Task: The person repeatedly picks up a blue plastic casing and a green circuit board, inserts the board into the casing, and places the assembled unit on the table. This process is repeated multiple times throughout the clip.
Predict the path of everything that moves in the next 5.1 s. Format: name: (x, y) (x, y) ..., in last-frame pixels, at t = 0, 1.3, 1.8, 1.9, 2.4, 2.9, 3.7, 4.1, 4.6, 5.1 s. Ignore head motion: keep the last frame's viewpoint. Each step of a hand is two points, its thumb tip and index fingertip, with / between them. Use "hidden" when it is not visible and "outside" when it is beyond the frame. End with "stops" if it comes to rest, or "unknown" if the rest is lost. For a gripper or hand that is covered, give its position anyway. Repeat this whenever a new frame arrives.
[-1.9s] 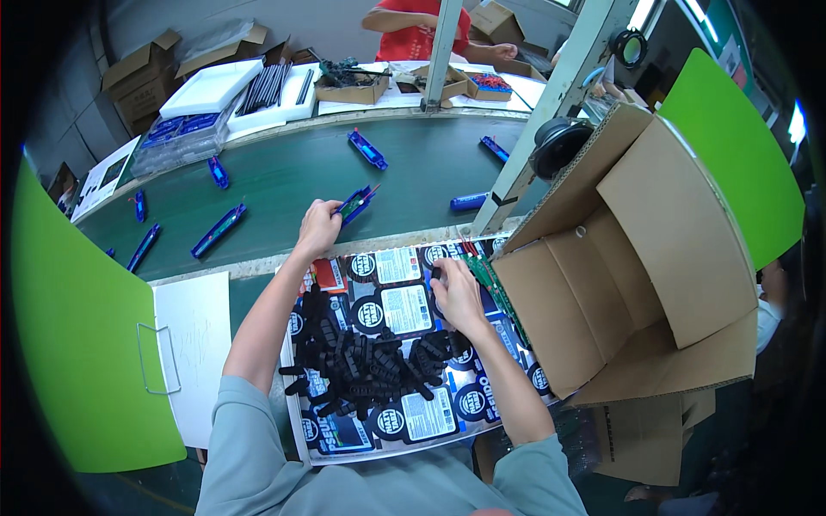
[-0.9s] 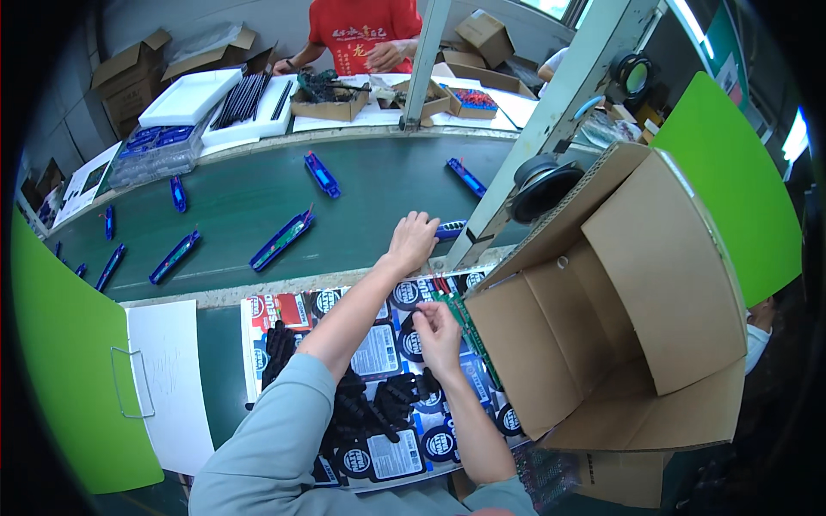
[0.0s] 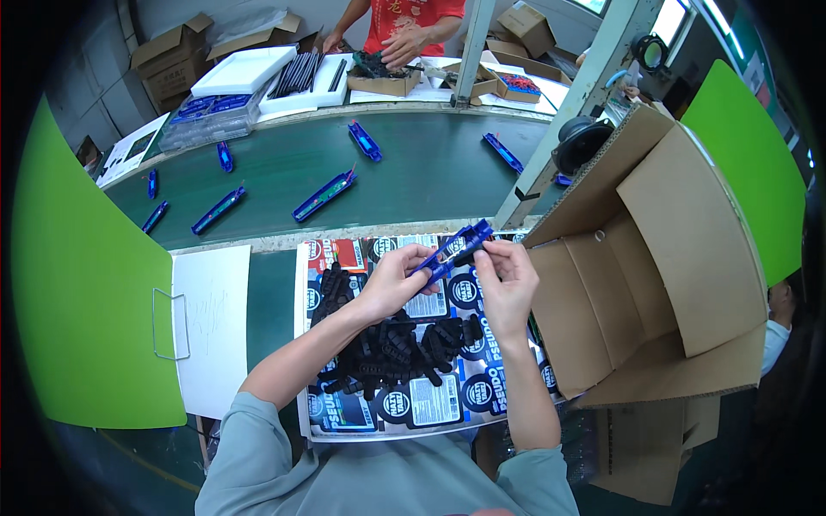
blue plastic casing: (452, 253) (474, 342) (487, 309) (454, 293) (387, 260) (404, 262) (402, 249) (400, 246) (404, 251) (405, 252)
black rubber button strip: (472, 248) hidden (473, 300) (445, 285) (387, 262) (409, 265) (399, 257) (397, 255) (396, 258) (404, 258)
black rubber button strip: hidden hidden hidden (476, 326) (475, 324) (483, 301) (475, 324) stops
green circuit board: hidden hidden hidden hidden hidden hidden (508, 269) (506, 265) (493, 298) (481, 286)
a few green circuit boards: (501, 267) (501, 267) (501, 267) (501, 267) (501, 267) (501, 267) (486, 273) (466, 287) stops
left hand: (429, 271)/(438, 259) (450, 329)/(444, 313) (457, 311)/(462, 295) (431, 297)/(435, 282) (378, 276)/(382, 258) (399, 278)/(404, 260) (392, 270)/(397, 254) (389, 267)/(395, 250) (390, 270)/(396, 253) (395, 274)/(401, 259)
right hand: (479, 253)/(483, 246) (467, 300)/(469, 288) (499, 313)/(506, 292) (508, 313)/(512, 296) (478, 335)/(485, 326) (497, 308)/(495, 300) (504, 299)/(503, 293) (498, 287)/(514, 275) (503, 325)/(520, 313) (494, 284)/(498, 276)

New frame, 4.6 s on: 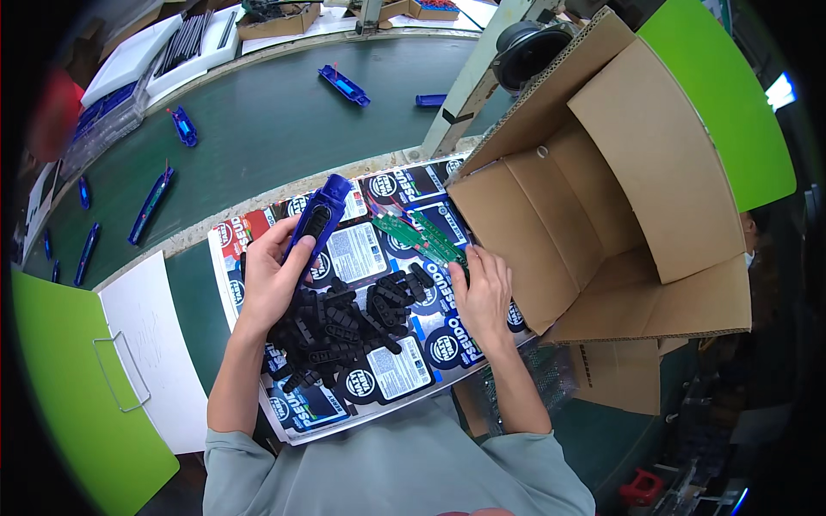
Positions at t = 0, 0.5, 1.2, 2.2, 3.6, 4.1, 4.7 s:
blue plastic casing: (316, 222) (322, 221) (323, 223) (310, 239) (302, 262) (315, 247) (201, 141)
black rubber button strip: (315, 222) (324, 220) (335, 218) (335, 222) hidden hidden hidden
green circuit board: (436, 239) (420, 227) (404, 226) (311, 264) (303, 276) (314, 246) (201, 142)
left hand: (311, 239)/(313, 215) (318, 242)/(321, 221) (330, 240)/(332, 215) (310, 235)/(334, 212) (313, 238)/(335, 212) (334, 254)/(338, 220) (196, 156)/(196, 142)
right hand: (454, 268)/(471, 250) (435, 223)/(438, 213) (430, 193)/(429, 168) (358, 231)/(355, 207) (337, 240)/(333, 213) (338, 232)/(366, 177) (481, 328)/(489, 315)

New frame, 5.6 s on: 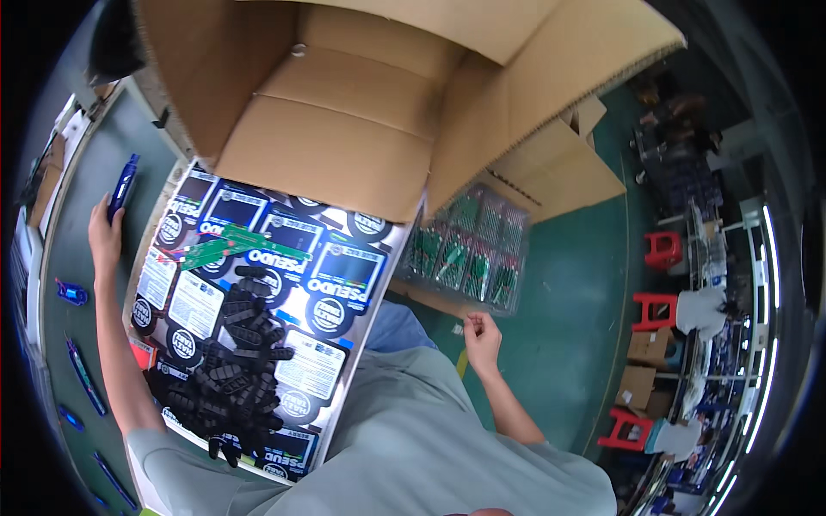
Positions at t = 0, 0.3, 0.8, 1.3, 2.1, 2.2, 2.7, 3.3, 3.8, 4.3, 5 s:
blue plastic casing: (124, 187) (149, 233) (171, 258) (153, 274) (163, 307) stops
bunch of green circuit boards: (506, 283) (506, 283) hidden hidden (506, 277) (506, 275) (505, 277) (487, 263) (456, 252) (454, 252) (481, 253)
left hand: (114, 207)/(105, 192) (130, 270)/(114, 244) (164, 291)/(137, 273) (156, 288)/(125, 274) (117, 325)/(98, 308) (114, 339)/(99, 322) (116, 424)/(106, 414) (128, 446)/(120, 436) (135, 444)/(128, 434) (146, 435)/(142, 427) (152, 429)/(148, 420)
right hand: (467, 319)/(469, 316) (466, 313)/(474, 308) (465, 282)/(480, 280) (465, 279)/(477, 281) (489, 289)/(505, 294) (488, 288)/(505, 294) (490, 289)/(507, 292) (473, 271)/(478, 268) (439, 263)/(467, 261) (439, 265)/(465, 261) (474, 269)/(482, 249)

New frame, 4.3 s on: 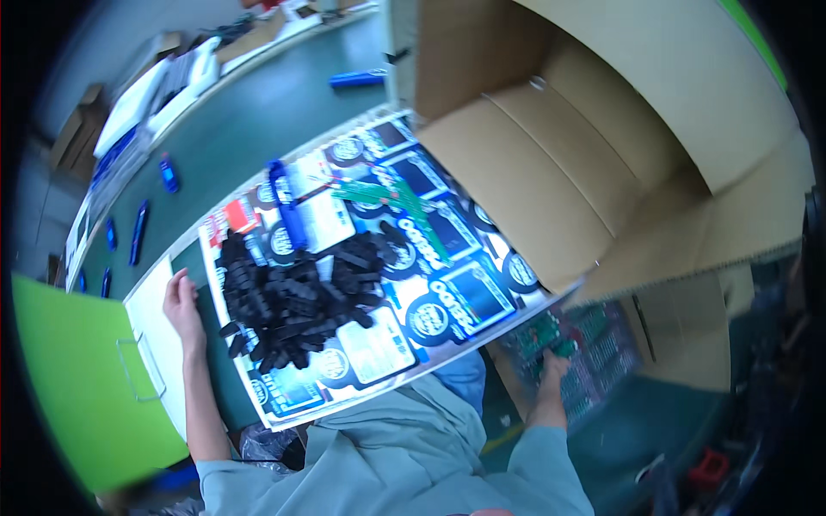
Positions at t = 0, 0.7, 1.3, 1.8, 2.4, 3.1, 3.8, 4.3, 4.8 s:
bunch of green circuit boards: (561, 346) (584, 361) (453, 246) (409, 194) (380, 166) (401, 163) (415, 174) stops
right hand: (540, 349)/(563, 360) (567, 372)/(585, 359) (464, 298)/(473, 238) (434, 235)/(439, 185) (399, 198)/(404, 152) (414, 198)/(427, 156) (478, 308)/(494, 288) (527, 325)/(546, 334) (523, 323)/(543, 331)

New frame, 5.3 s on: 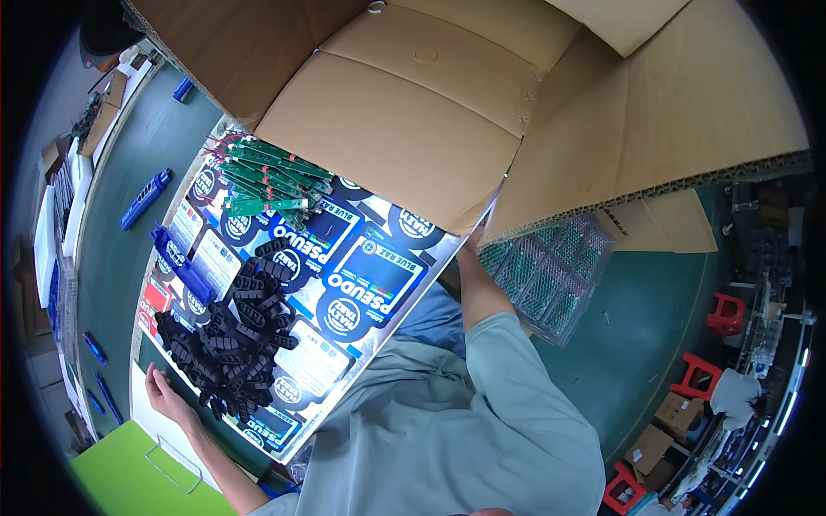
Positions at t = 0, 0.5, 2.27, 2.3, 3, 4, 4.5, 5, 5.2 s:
bunch of green circuit boards: hidden hidden (495, 166) (495, 166) (488, 161) (507, 320) (280, 134) (275, 170) (274, 168)
left hand: (153, 371)/(152, 363) (152, 371)/(152, 362) (147, 367)/(146, 365) (147, 367)/(145, 365) (146, 367)/(145, 364) (171, 355)/(169, 348) (169, 360)/(167, 353) (172, 345)/(172, 338) (174, 329)/(172, 327)
right hand: (457, 220)/(474, 223) (457, 211)/(469, 221) (484, 176)/(503, 175) (484, 176)/(503, 175) (486, 173)/(497, 173) (506, 371)/(499, 325) (292, 163)/(292, 116) (254, 185)/(256, 122) (214, 201)/(209, 146)

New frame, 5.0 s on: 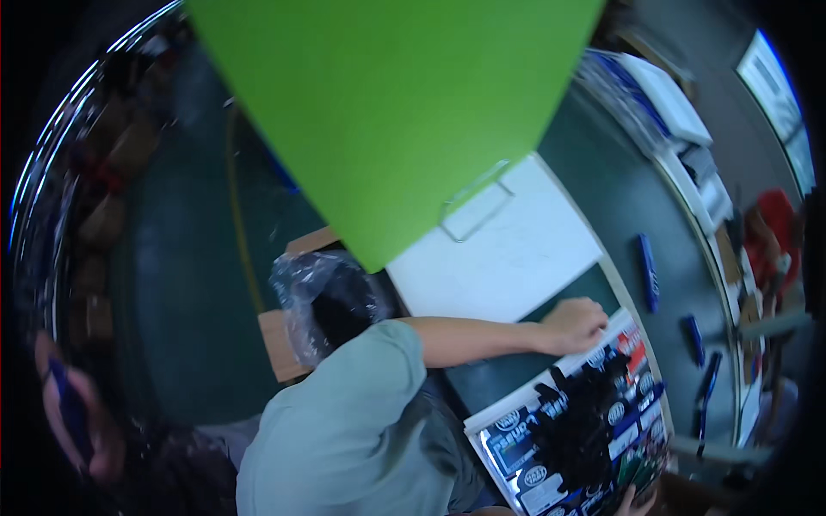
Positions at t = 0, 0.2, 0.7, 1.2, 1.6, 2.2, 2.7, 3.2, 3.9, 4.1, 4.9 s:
blue casing with wired circuit board: hidden hidden hidden (461, 410) (481, 470) (583, 445) (597, 421) (584, 378) (575, 330) (580, 323) (571, 325)
blue plastic casing: (649, 271) (649, 271) (649, 271) (649, 271) (649, 271) (649, 271) (649, 271) (649, 271) (649, 271) (649, 271) (620, 360)
left hand: (598, 333)/(599, 330) (604, 341)/(605, 335) (603, 315)/(605, 308) (470, 326)/(481, 318) (389, 437)/(452, 373) (546, 422)/(560, 397) (588, 386)/(593, 382) (570, 355)/(567, 341) (533, 322)/(548, 297) (536, 324)/(553, 299) (627, 348)/(651, 345)
right hand: (638, 483)/(659, 483) (652, 482)/(670, 484) (569, 425)/(580, 391) (572, 297)/(516, 277) (568, 322)/(525, 306) (628, 373)/(605, 362) (629, 386)/(614, 373) (662, 435)/(662, 426) unknown

